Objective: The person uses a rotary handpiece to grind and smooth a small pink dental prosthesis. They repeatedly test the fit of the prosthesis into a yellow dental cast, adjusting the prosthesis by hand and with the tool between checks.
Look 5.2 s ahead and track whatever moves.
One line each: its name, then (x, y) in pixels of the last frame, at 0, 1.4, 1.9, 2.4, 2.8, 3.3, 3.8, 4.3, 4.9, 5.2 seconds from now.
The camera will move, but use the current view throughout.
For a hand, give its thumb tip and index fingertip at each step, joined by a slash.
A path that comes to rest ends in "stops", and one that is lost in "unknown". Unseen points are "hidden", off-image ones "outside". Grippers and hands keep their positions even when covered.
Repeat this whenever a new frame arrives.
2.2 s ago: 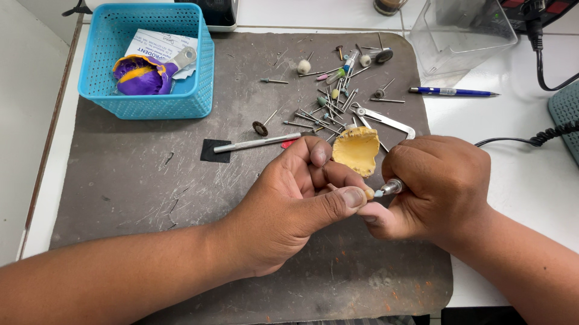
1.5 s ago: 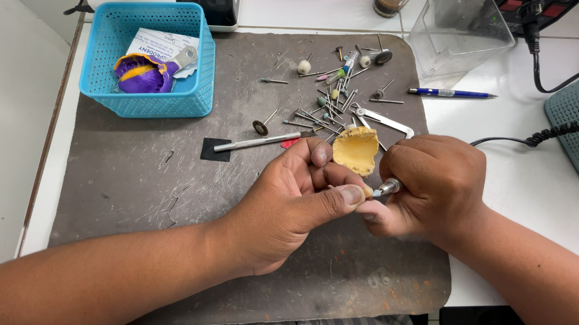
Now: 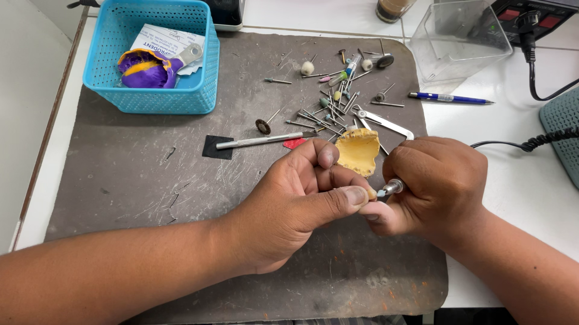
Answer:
corded rotary handpiece with blue tip: (394, 187) (420, 224) (406, 201) (385, 209) (385, 206) (384, 205) (385, 207) (385, 206) (383, 210) (385, 211)
small tooth-shaped dental prosthesis: (371, 193) (369, 191) (364, 207) (365, 219) stops
left hand: (352, 189)/(334, 165) (363, 204)/(363, 193) (365, 227)/(352, 210) (361, 234)/(352, 222) (360, 232)/(352, 221) (361, 229)/(351, 221) (362, 231)/(348, 222) (363, 235)/(353, 221) stops
right hand: (351, 199)/(403, 186) (373, 199)/(387, 187) (362, 227)/(409, 201) (349, 237)/(398, 207) stops

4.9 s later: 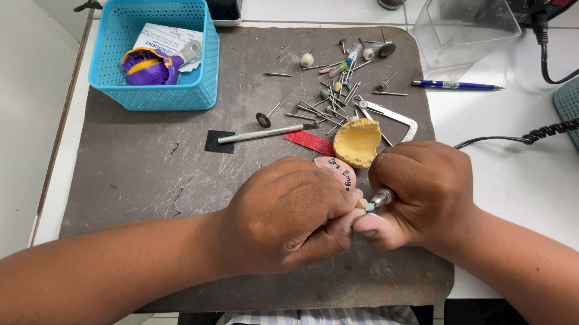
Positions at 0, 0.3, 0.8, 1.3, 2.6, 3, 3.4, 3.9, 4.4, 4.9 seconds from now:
corded rotary handpiece with blue tip: (382, 198) (383, 198) (384, 202) (385, 199) (386, 195) (387, 194) (386, 192) (397, 197) (409, 199) (423, 208)
small tooth-shaped dental prosthesis: (362, 204) (362, 205) (364, 209) (364, 208) (363, 206) (365, 207) (367, 206) (364, 194) (358, 169) (377, 177)
left hand: (359, 223)/(350, 206) (358, 224)/(350, 207) (356, 224)/(353, 210) (360, 227)/(354, 210) (344, 206)/(361, 197) (349, 209)/(363, 195) (350, 206)/(365, 192) (342, 194)/(355, 184) (337, 180)/(346, 164) (362, 180)/(369, 177)
right hand: (349, 225)/(393, 193) (348, 225)/(394, 193) (350, 230)/(394, 195) (350, 230)/(394, 195) (342, 215)/(393, 191) (343, 215)/(395, 193) (342, 214)/(394, 190) (349, 204)/(392, 183) (357, 175)/(369, 162) (372, 185)/(394, 174)

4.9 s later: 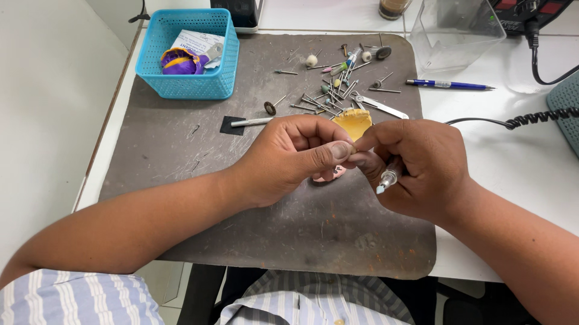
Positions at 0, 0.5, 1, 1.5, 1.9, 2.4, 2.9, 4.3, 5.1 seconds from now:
corded rotary handpiece with blue tip: (391, 174) (374, 155) (366, 160) (364, 159) (364, 158) (364, 158) (364, 161) (362, 157) (366, 161)
small tooth-shaped dental prosthesis: (353, 147) (344, 158) (340, 160) (341, 162) stops
left hand: (339, 147)/(347, 148) (331, 151)/(342, 157) (327, 158)/(338, 163) stops
right hand: (349, 154)/(367, 145) (332, 168)/(379, 152) (326, 170)/(379, 158) (325, 173)/(376, 157) (327, 173)/(376, 156) (325, 174)/(376, 159) (326, 175)/(377, 159) (323, 174)/(376, 158) (324, 174)/(381, 160)

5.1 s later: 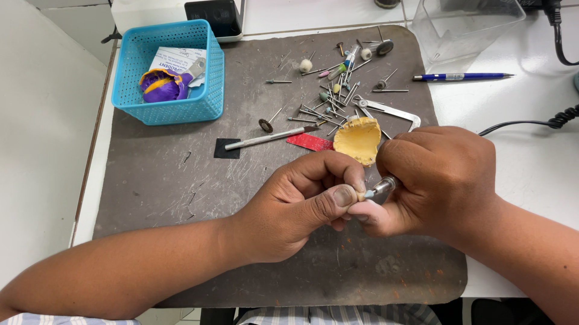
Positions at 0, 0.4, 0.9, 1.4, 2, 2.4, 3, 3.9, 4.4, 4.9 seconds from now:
corded rotary handpiece with blue tip: (385, 186) (384, 188) (383, 187) (380, 186) (402, 185) (427, 233) (420, 212) (417, 208) (414, 206) (375, 186)
small tooth-shaped dental prosthesis: (361, 196) (359, 195) (358, 194) (357, 193) (356, 186) (360, 199) (359, 179) (356, 179) (349, 179) (335, 185)
left hand: (343, 194)/(358, 191) (341, 192)/(357, 190) (342, 192)/(356, 190) (342, 191)/(352, 188) (340, 190)/(347, 182) (345, 208)/(343, 200) (342, 184)/(350, 175) (342, 179)/(348, 171) (340, 186)/(344, 175) (334, 192)/(318, 187)
right hand: (338, 206)/(402, 181) (336, 207)/(401, 182) (338, 208)/(399, 180) (336, 207)/(398, 179) (351, 199)/(395, 168) (362, 208)/(373, 184) (360, 183)/(367, 162) (363, 189)/(365, 164) (361, 186)/(358, 162) (341, 212)/(381, 182)

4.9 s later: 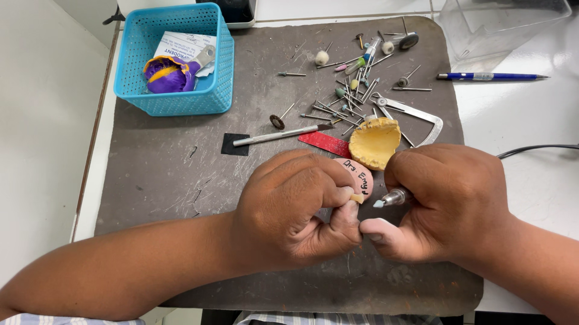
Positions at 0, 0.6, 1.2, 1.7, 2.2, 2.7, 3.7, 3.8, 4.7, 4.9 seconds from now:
corded rotary handpiece with blue tip: (396, 197) (387, 202) (388, 200) (388, 202) (400, 192) (388, 193) (391, 188) (397, 183) (438, 227) (450, 208)
small tooth-shaped dental prosthesis: (357, 198) (359, 206) (362, 210) (362, 208) (366, 198) (361, 196) (363, 199) (364, 198) (379, 185) (382, 182)
left hand: (354, 204)/(339, 200) (354, 213)/(335, 213) (357, 217)/(340, 215) (360, 217)/(340, 215) (364, 207)/(357, 193) (359, 206)/(344, 197) (361, 206)/(350, 197) (361, 207)/(349, 196) (366, 202)/(364, 207) (368, 192)/(367, 187)
right hand: (359, 224)/(402, 192) (359, 229)/(399, 193) (358, 231)/(401, 196) (358, 230)/(402, 196) (356, 224)/(407, 187) (349, 218)/(397, 190) (350, 221)/(398, 184) (352, 222)/(403, 180) (381, 205)/(381, 184) (385, 196)/(385, 167)

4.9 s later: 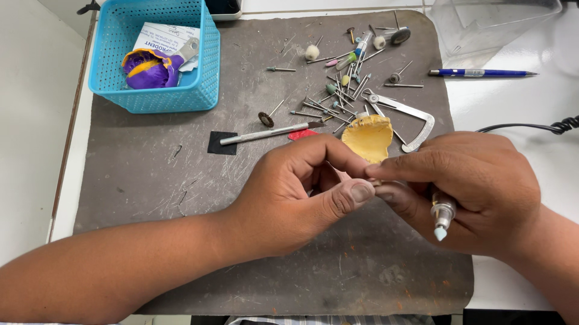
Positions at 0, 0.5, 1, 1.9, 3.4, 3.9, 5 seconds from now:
corded rotary handpiece with blue tip: (443, 209) (445, 212) (401, 190) (395, 195) (396, 194) (448, 120) (554, 154)
small tooth-shaped dental prosthesis: (374, 182) (368, 181) (371, 200) (368, 201) (369, 203) (359, 171) (356, 174)
left hand: (360, 193)/(359, 187) (354, 197)/(355, 187) (359, 221)/(358, 205) (358, 220)/(358, 206) (358, 220)/(358, 209) (342, 186)/(355, 171) (338, 203)/(338, 183)
right hand: (377, 196)/(377, 167) (371, 193)/(394, 170) (359, 212)/(412, 186) (356, 213)/(414, 192) (358, 211)/(418, 190) (429, 132)/(442, 113) (386, 176)/(386, 127)

